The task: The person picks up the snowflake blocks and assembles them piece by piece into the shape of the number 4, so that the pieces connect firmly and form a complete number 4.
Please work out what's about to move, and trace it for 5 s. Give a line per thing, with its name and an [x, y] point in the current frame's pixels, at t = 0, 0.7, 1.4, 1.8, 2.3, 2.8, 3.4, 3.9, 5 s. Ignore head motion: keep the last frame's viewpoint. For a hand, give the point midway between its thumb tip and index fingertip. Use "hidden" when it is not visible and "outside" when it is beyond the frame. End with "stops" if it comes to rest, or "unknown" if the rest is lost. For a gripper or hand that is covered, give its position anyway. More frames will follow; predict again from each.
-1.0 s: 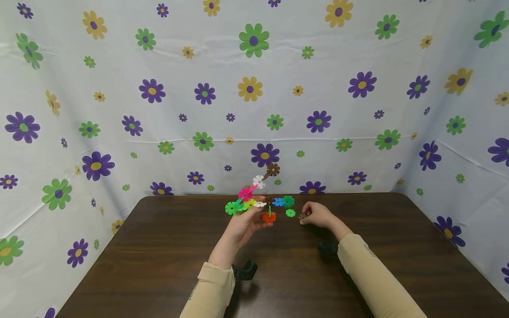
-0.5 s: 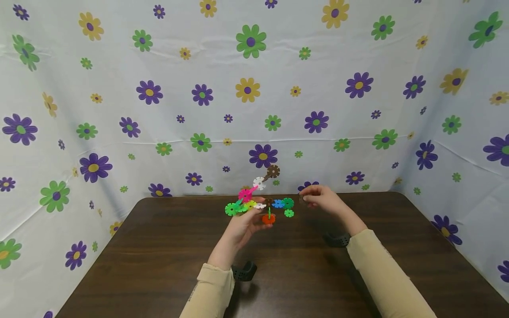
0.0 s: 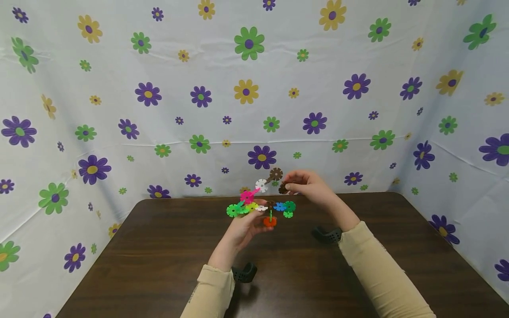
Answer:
brown snowflake block: [283, 188] [271, 195] [269, 195] stops
light green snowflake block: [288, 214] [288, 214] [288, 214] [288, 214] [288, 214] [288, 214] [288, 214] [287, 213] [292, 193]
right hand: [285, 185] [270, 193] [268, 194] [268, 205] [269, 204] [276, 199] [292, 201] [288, 211] [291, 191]

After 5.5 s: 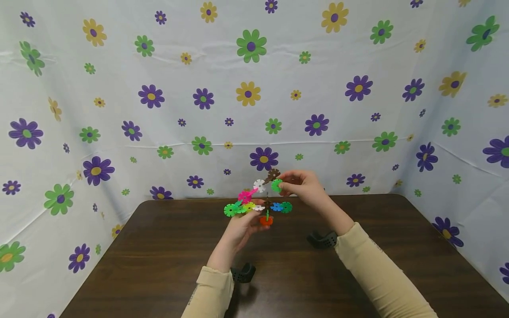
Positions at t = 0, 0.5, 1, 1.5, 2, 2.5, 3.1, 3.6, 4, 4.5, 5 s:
right hand: [279, 183] [273, 186] [270, 186] [271, 188] [272, 188] [271, 188] [270, 196] [268, 206] stops

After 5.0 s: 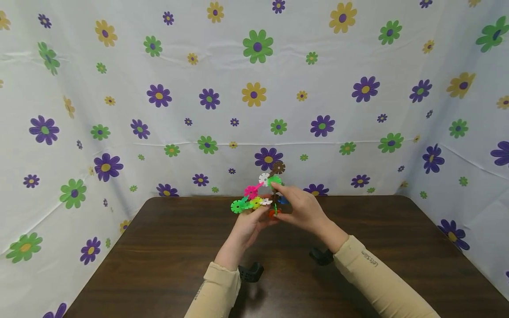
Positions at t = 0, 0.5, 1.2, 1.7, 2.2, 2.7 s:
multicolored snowflake block assembly: [265, 201] [269, 197] [273, 195] [270, 205] [266, 222] [265, 226]
brown snowflake block: [275, 192] [279, 187] [283, 186] [280, 197] [274, 217] [273, 221]
light green snowflake block: [274, 182] [279, 178] [283, 177] [280, 188] [273, 211] [273, 216]
left hand: [271, 202] [259, 200] [245, 197] [245, 208] [244, 225] [243, 228]
right hand: [274, 202] [278, 200] [283, 197] [277, 207] [271, 224] [270, 228]

